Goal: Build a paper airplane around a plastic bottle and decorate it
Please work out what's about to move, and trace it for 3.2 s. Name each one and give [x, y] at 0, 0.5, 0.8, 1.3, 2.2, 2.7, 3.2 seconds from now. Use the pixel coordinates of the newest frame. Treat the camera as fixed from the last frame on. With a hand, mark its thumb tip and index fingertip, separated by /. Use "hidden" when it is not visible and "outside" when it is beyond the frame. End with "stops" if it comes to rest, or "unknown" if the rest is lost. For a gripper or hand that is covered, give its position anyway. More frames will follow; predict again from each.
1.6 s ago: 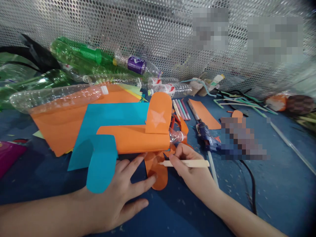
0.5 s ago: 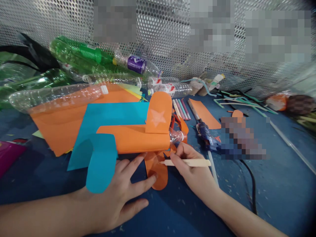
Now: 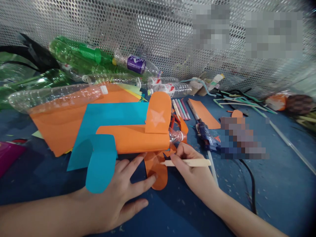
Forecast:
orange and blue paper bottle airplane: [139, 139] [138, 139] [139, 139] [138, 139] [143, 154] [139, 147] [140, 143]
cream marker pen: [186, 163] [184, 163] [185, 163] [193, 159] [210, 159] [201, 154] [196, 151]
left hand: [140, 198]/[155, 180] [140, 197]/[156, 179] [140, 198]/[155, 180] [140, 198]/[156, 177] [94, 114]/[87, 149] [123, 65]/[124, 67] [183, 63]/[177, 75]
right hand: [172, 154]/[182, 164] [169, 154]/[179, 163] [170, 154]/[180, 163] [177, 148]/[187, 159] [189, 148]/[188, 150] [185, 145]/[181, 147] [179, 146]/[179, 141]

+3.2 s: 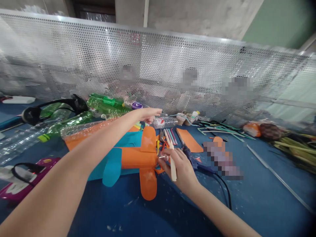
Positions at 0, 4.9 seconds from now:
orange and blue paper bottle airplane: [138, 158] [148, 163]
cream marker pen: [172, 163] [162, 164]
left hand: [163, 111]/[162, 116] [130, 178]/[137, 151]
right hand: [162, 160]/[162, 157] [152, 158]/[160, 162]

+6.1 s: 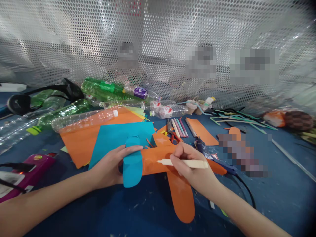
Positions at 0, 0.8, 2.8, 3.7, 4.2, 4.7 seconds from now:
cream marker pen: [184, 163] [190, 156] [196, 155] [196, 160] [197, 158] [197, 158]
left hand: [135, 177]/[142, 147] [135, 177]/[142, 147] [164, 127]/[158, 127] [163, 152]/[161, 146] stops
right hand: [170, 157]/[180, 161] [177, 151]/[187, 155] [192, 139]/[184, 153] [185, 145]/[193, 159] [187, 144]/[194, 158] [185, 143]/[196, 157]

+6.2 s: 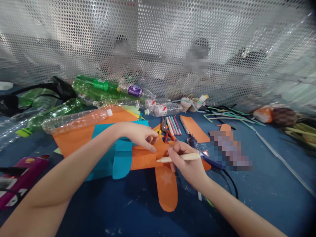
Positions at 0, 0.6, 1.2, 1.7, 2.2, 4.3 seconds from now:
orange and blue paper bottle airplane: [149, 157] [149, 157] [149, 157] [149, 157] [150, 156] [167, 129]
cream marker pen: [179, 158] [188, 153] [185, 152] [195, 147] [184, 151] [190, 127]
left hand: [157, 152]/[154, 146] [157, 152]/[154, 146] [158, 152]/[154, 146] [157, 152]/[153, 146] [159, 127]/[152, 141] unknown
right hand: [167, 148]/[176, 158] [176, 144]/[185, 154] [175, 141]/[183, 153] [192, 134]/[184, 144] [177, 143]/[173, 145] [189, 138]/[185, 123]

